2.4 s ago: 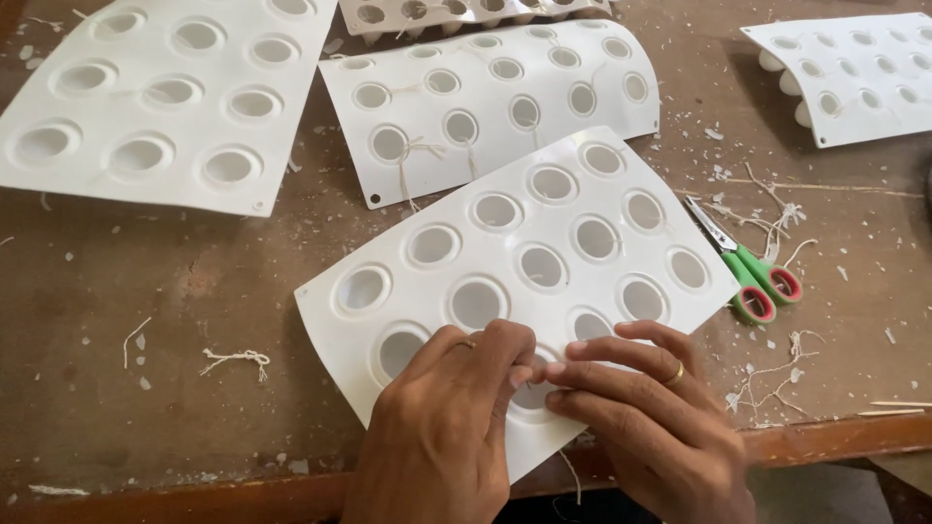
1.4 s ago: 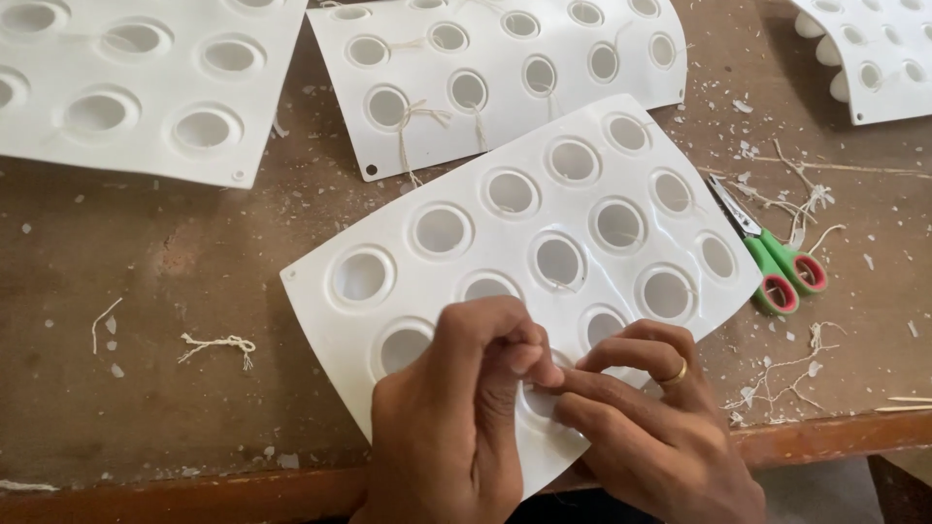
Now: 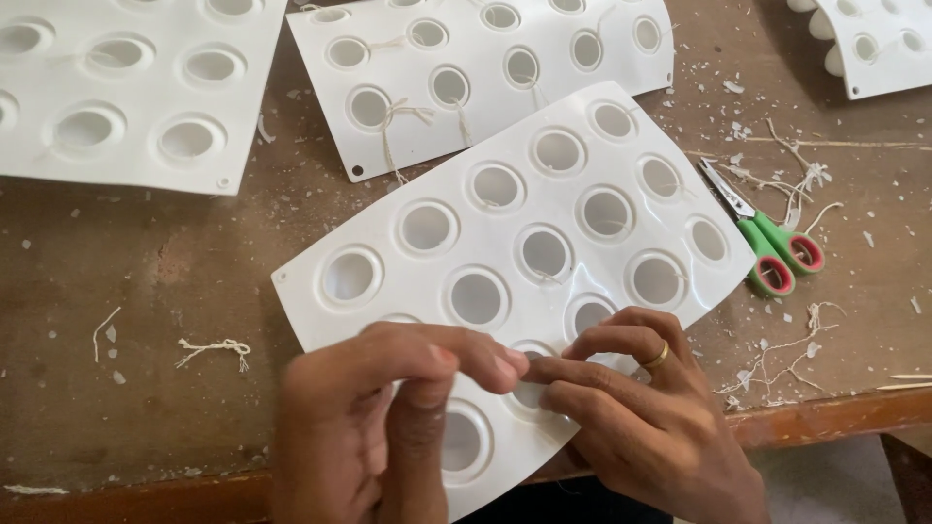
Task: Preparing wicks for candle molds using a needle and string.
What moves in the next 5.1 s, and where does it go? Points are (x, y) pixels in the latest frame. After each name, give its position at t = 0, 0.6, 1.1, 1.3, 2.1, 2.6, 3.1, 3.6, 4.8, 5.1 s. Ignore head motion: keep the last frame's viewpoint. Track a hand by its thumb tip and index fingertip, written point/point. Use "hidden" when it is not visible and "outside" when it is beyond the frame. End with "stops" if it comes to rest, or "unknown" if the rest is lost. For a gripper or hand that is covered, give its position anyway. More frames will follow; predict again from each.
piece of white wick string: (216, 348) (216, 348) (216, 348) (216, 348) (216, 348) (216, 348) (216, 348) (216, 348) (216, 348) (209, 367)
left hand: (440, 356)/(435, 339) (229, 464)/(232, 426) (346, 372)/(321, 398) (312, 336)/(303, 362) (339, 360)/(284, 332) (473, 427)/(457, 404) (471, 419)/(455, 400) (461, 425)/(448, 411) (182, 380)/(160, 342) (179, 373)/(165, 354)
right hand: (548, 427)/(550, 390) (615, 426)/(631, 370) (710, 225)/(717, 185) (738, 253)/(747, 187) (721, 296)/(747, 242) (541, 444)/(541, 423) (527, 442)/(527, 416) (561, 420)/(568, 394) (633, 375)/(632, 345) (653, 365)/(652, 342)

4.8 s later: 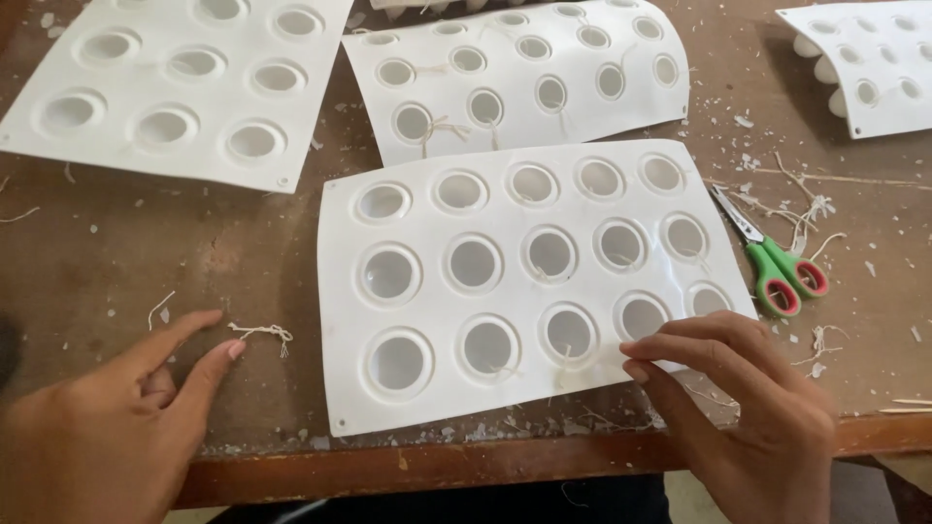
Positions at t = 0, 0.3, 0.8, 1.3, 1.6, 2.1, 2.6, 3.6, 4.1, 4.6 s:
piece of white wick string: (262, 332) (263, 340) (418, 298) (612, 243) (598, 242) (600, 234) (606, 234) (607, 232) (601, 210) (602, 183)
left hand: (220, 363)/(201, 327) (220, 354)/(207, 336) (357, 267)/(348, 256) (595, 230)/(595, 204) (592, 239)/(590, 213) (588, 242)/(578, 218) (593, 266)/(589, 249) (590, 255)/(586, 239) (557, 202)/(558, 194) (527, 168)/(534, 178)
right hand: (639, 369)/(639, 340) (657, 361)/(656, 338) (664, 331)/(663, 304) (619, 247)/(594, 234) (604, 249)/(588, 247) (623, 241)/(613, 231) (627, 238)/(611, 228) (630, 245)/(617, 233) (666, 215)/(649, 212) (693, 195)/(674, 209)

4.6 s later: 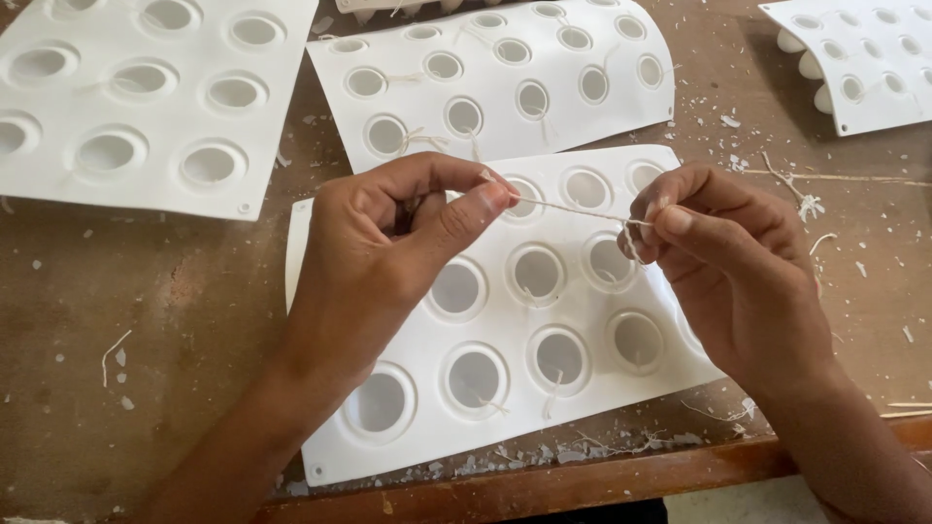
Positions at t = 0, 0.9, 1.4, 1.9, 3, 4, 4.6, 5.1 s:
piece of white wick string: (582, 213) (603, 278) (592, 274) (605, 268) (463, 238) (563, 256) (583, 266) (704, 182)
left hand: (499, 202)/(509, 207) (593, 321)/(584, 260) (571, 297)/(609, 281) (591, 298)/(580, 276) (488, 198)/(492, 204) (558, 266)/(555, 240) (551, 289)/(545, 281) (480, 252)/(473, 245)
right hand: (680, 219)/(660, 234) (637, 254)/(622, 245) (617, 262)/(603, 257) (632, 241)/(607, 236) (766, 169)/(778, 166) (566, 248)/(583, 225) (617, 229)/(634, 241) (803, 119)/(794, 121)

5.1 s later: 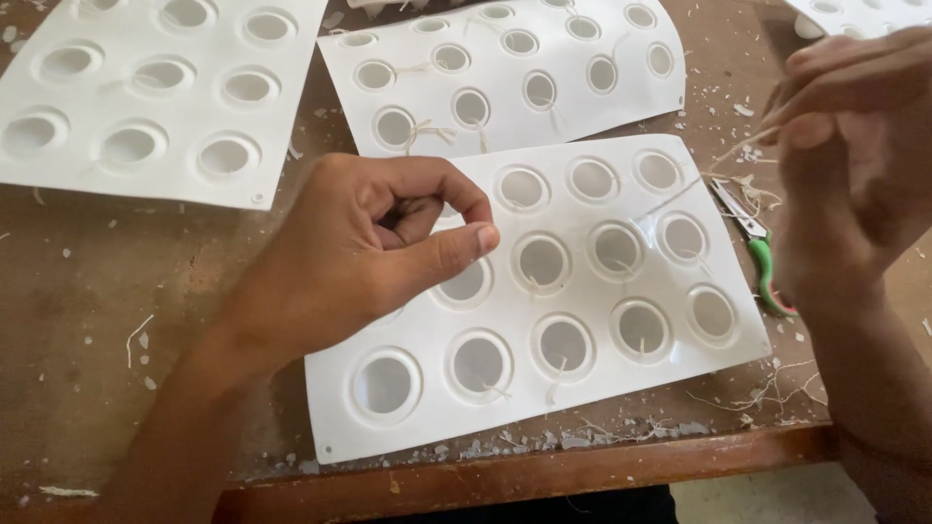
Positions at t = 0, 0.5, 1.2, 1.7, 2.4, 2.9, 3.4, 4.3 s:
piece of white wick string: (706, 172) (587, 305) (572, 310) (569, 282) (587, 275) (599, 262) (609, 219) (605, 194)
left hand: (485, 241)/(479, 235) (529, 212)/(529, 225) (603, 299)/(592, 291) (576, 275)/(574, 271) (575, 287)/(579, 281) (555, 281)/(557, 275) (509, 249)/(501, 245) (494, 221)/(493, 199)
right hand: (804, 108)/(795, 110) (640, 227)/(632, 256) (603, 286)/(627, 272) (660, 270)/(655, 211) (620, 256)/(614, 268) (669, 224)/(653, 244) (718, 180)/(702, 205) (731, 165)/(717, 209)

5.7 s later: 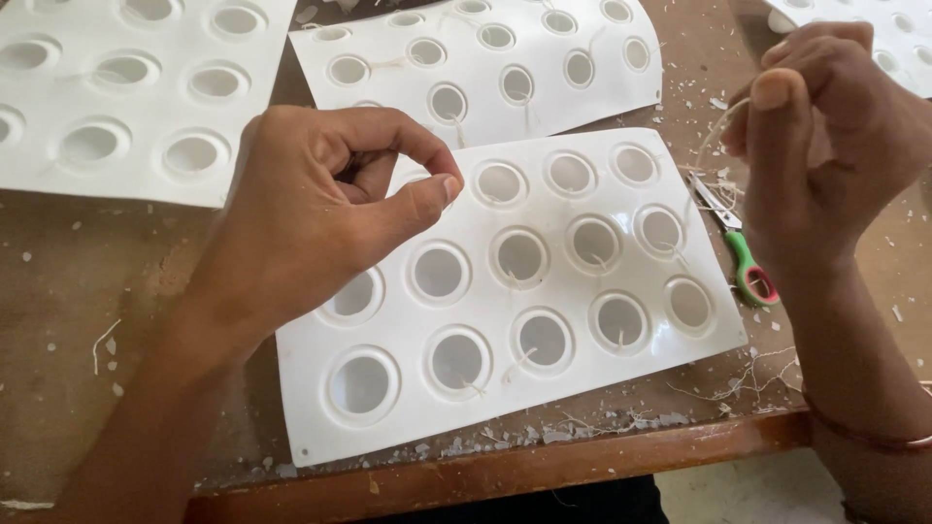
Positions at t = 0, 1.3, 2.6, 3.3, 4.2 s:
piece of white wick string: (702, 150) (611, 419) (593, 449) (605, 441) (592, 444)
left hand: (446, 193)/(443, 178) (646, 417)/(638, 392) (637, 436)/(632, 417) (635, 438)/(627, 417) (617, 445)/(615, 422)
right hand: (783, 80)/(753, 125) (783, 402)/(697, 392) (657, 388)/(651, 387) (669, 423)/(658, 387) (750, 387)/(735, 378)

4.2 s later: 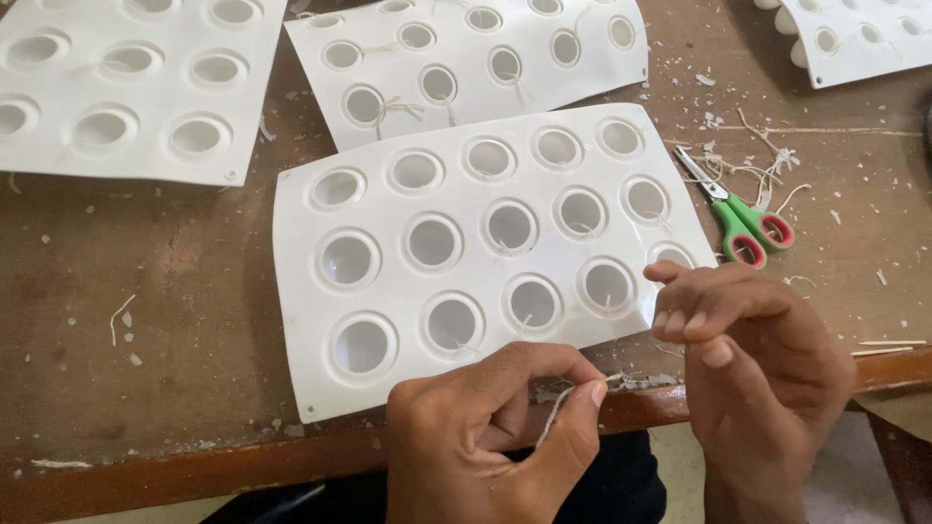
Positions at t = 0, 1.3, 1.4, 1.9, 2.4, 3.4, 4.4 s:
piece of white wick string: (565, 396) (572, 382) (571, 382) (581, 376) (587, 381) (598, 391) (583, 405)
left hand: (588, 395)/(587, 375) (609, 401)/(615, 357) (598, 391)/(615, 357) (608, 389)/(604, 365) (614, 382)/(604, 368) (606, 390)/(605, 377) (599, 411)/(593, 381)
right hand: (713, 338)/(700, 332) (638, 364)/(643, 361) (636, 366)/(642, 370) (633, 361)/(642, 366) (641, 348)/(639, 360) (640, 386)/(640, 385) (625, 398)/(637, 386)

